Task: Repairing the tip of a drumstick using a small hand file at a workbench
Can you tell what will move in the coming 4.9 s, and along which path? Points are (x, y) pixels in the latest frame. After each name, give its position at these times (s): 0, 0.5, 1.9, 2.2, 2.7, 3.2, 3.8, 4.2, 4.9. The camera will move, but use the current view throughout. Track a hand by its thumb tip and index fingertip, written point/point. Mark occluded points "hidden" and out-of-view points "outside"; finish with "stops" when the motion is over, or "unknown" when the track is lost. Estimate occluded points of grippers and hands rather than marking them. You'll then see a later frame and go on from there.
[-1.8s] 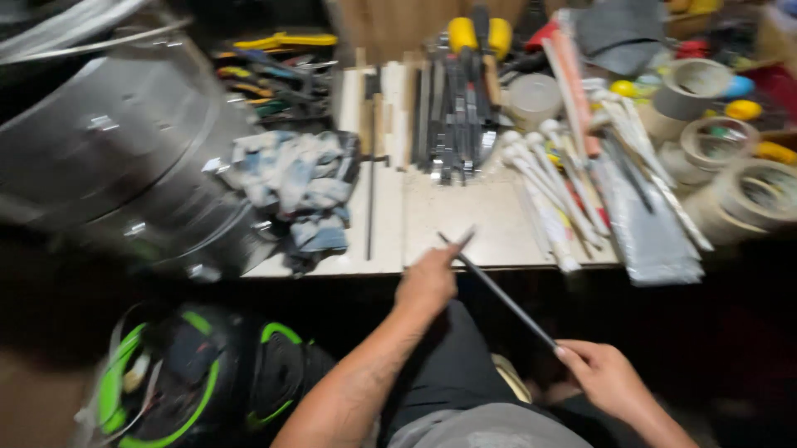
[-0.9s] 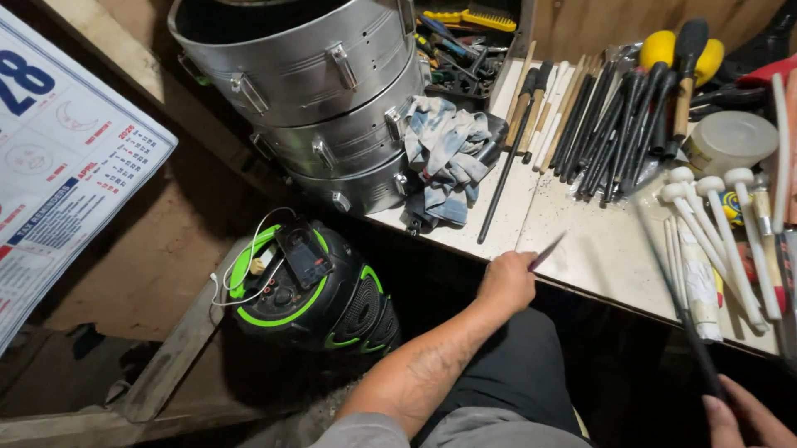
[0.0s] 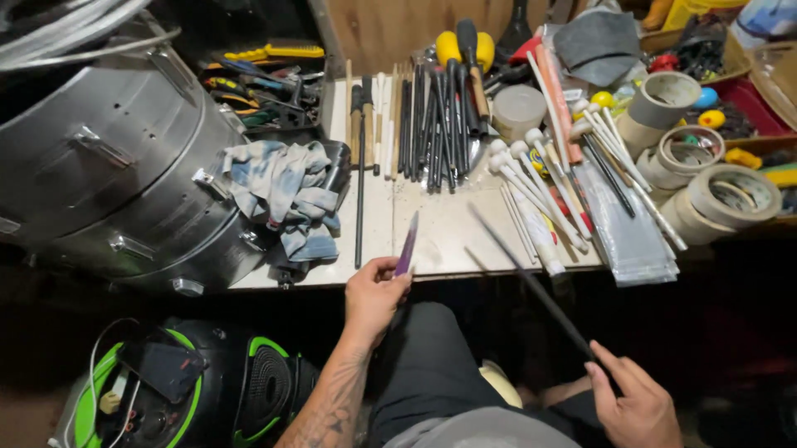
black drumstick: (543, 295) (531, 342) (520, 318) (518, 312) (513, 314) (502, 310) (501, 315) (498, 310) (507, 303)
small purple hand file: (406, 254) (378, 287) (389, 253) (432, 253) (450, 254) (460, 259) (456, 259) (444, 257) (443, 246)
left hand: (409, 275)/(402, 264) (375, 308)/(371, 300) (380, 272)/(382, 262) (422, 269)/(429, 252) (441, 274)/(449, 259) (448, 282)/(459, 271) (443, 279)/(451, 262) (422, 278)/(438, 251) (428, 270)/(444, 251)
right hand: (591, 369)/(591, 343) (554, 368)/(552, 353) (580, 377)/(578, 357) (575, 373)/(575, 348) (561, 381)/(566, 352) (546, 376)/(547, 351) (542, 367)/(534, 364) (539, 374)/(538, 358) (555, 370)/(554, 353)

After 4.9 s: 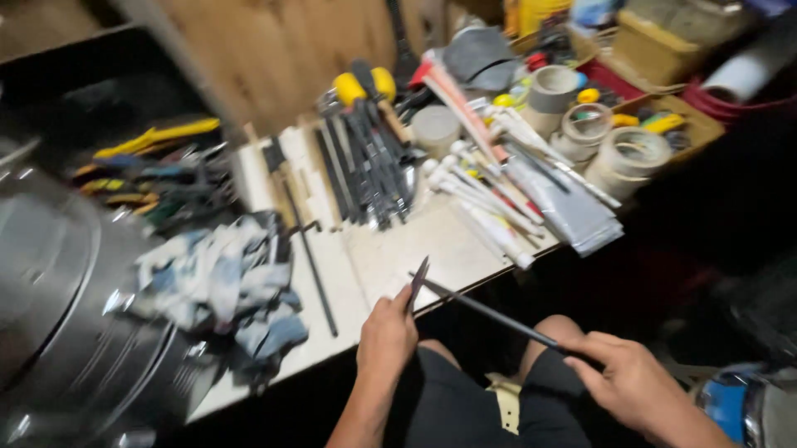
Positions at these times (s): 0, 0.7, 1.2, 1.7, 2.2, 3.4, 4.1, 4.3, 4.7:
small purple hand file: (416, 284) (460, 296) (465, 300) (479, 312) (454, 314) (445, 324) (414, 290) (422, 292) (442, 296)
left hand: (410, 313)/(418, 288) (445, 329)/(446, 300) (452, 327)/(452, 302) (460, 339)/(464, 312) (442, 328)/(455, 293) (425, 337)/(439, 312) (411, 318)/(412, 293) (412, 322)/(416, 294) (429, 320)/(432, 294)
right hand: (567, 363)/(558, 347) (568, 365)/(555, 348) (570, 363)/(555, 349) (566, 362)/(552, 349) (564, 367)/(549, 342) (569, 387)/(554, 358) (573, 366)/(559, 355) (573, 362)/(561, 352) (569, 367)/(555, 347)

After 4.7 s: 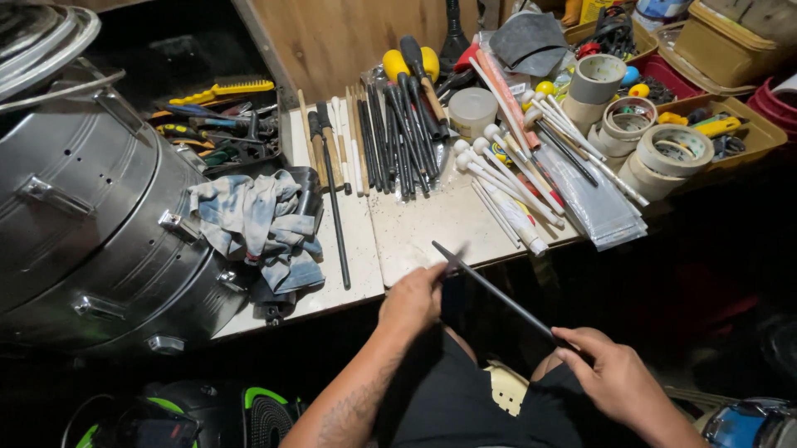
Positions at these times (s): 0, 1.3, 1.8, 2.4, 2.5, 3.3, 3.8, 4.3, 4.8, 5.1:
black drumstick: (503, 297) (499, 292) (494, 292) (493, 294) (492, 293) (489, 289) (501, 303) (499, 306) (506, 309) (512, 313)
small purple hand file: (451, 264) (468, 265) (463, 268) (477, 274) (458, 274) (462, 272) (373, 267) (321, 317) (367, 355) (409, 279)
left hand: (434, 283)/(442, 261) (444, 281)/(465, 250) (451, 299)/(466, 260) (448, 292)/(466, 263) (447, 286)/(455, 266) (449, 291)/(454, 272) (370, 292)/(366, 273) (330, 350)/(322, 333) (364, 387)/(361, 368) (402, 302)/(400, 302)
right hand: (564, 352)/(556, 332) (552, 345)/(544, 318) (550, 351)/(540, 322) (545, 342)/(536, 319) (546, 340)/(537, 319) (544, 337)/(536, 318) (565, 361)/(556, 337) (568, 359)/(557, 336) (575, 365)/(564, 340) (579, 371)/(570, 345)

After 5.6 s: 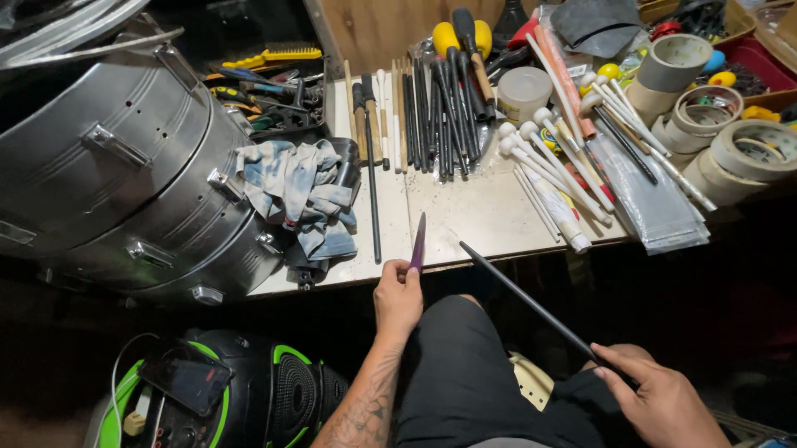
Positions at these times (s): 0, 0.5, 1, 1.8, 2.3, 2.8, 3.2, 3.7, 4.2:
small purple hand file: (417, 250) (464, 241) (467, 235) (466, 236) (464, 235) (468, 237) (481, 252) (456, 236) (466, 237)
left hand: (413, 270)/(411, 268) (454, 253)/(454, 246) (456, 256)/(464, 238) (457, 260)/(466, 243) (455, 261)/(467, 243) (452, 267)/(465, 243) (462, 275)/(480, 242) (448, 252)/(448, 237) (458, 253)/(465, 239)
right hand: (600, 374)/(593, 349) (597, 375)/(592, 347) (597, 371)/(590, 344) (595, 369)/(588, 340) (595, 363)/(586, 339) (594, 356)/(584, 339) (592, 355)/(583, 339) (592, 368)/(588, 333) (594, 372)/(582, 342)

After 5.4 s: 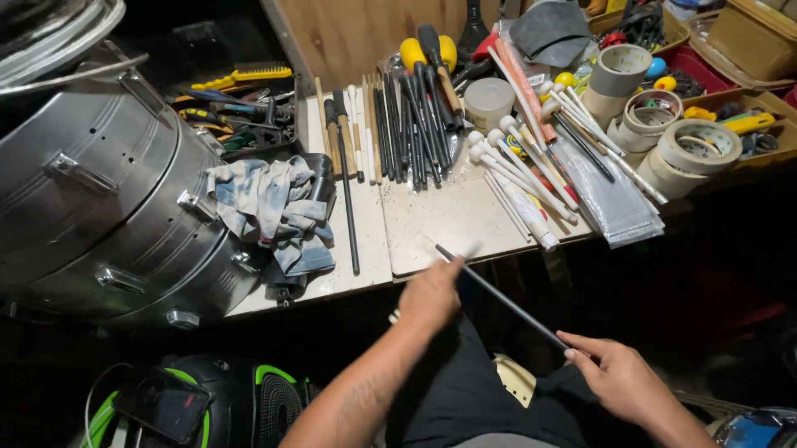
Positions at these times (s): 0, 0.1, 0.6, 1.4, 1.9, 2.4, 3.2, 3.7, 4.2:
small purple hand file: (464, 256) (463, 259) (419, 232) (460, 252) (452, 249) (449, 247) (466, 252) (494, 279) (447, 240)
left hand: (442, 287)/(462, 249) (444, 288)/(458, 257) (412, 252)/(416, 241) (441, 274)/(455, 252) (437, 273)/(449, 257) (440, 269)/(451, 254) (457, 289)/(473, 265) (475, 302)/(488, 279) (442, 265)/(452, 254)
right hand: (570, 354)/(559, 337) (569, 354)/(558, 337) (571, 360)/(560, 338) (580, 360)/(570, 338) (583, 367)/(565, 335) (580, 366)/(563, 335) (571, 355)/(562, 336) (568, 353)/(559, 335) (567, 348)/(558, 332)

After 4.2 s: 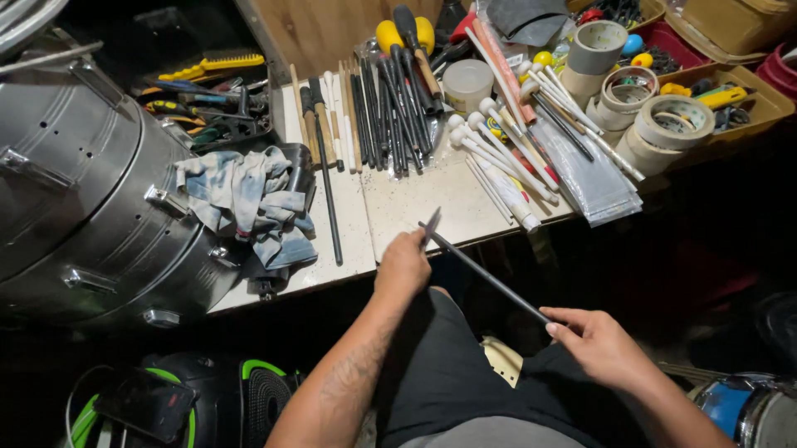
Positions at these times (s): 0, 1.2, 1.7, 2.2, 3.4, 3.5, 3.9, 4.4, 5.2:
small purple hand file: (430, 228) (462, 258) (462, 259) (502, 283) (442, 237) (486, 261) (480, 266) (450, 242) (447, 236)
left hand: (425, 254)/(435, 242) (444, 293)/(462, 259) (444, 294)/(465, 255) (473, 304)/(483, 288) (436, 258)/(447, 243) (453, 282)/(469, 259) (458, 287)/(468, 265) (442, 277)/(454, 247) (438, 275)/(451, 244)
right hand: (551, 329)/(542, 314) (544, 333)/(536, 319) (540, 328)/(533, 315) (533, 330)/(528, 313) (541, 326)/(534, 311) (541, 325)/(535, 311) (545, 323)/(539, 311) (544, 323)/(534, 317) (542, 319)/(525, 319)

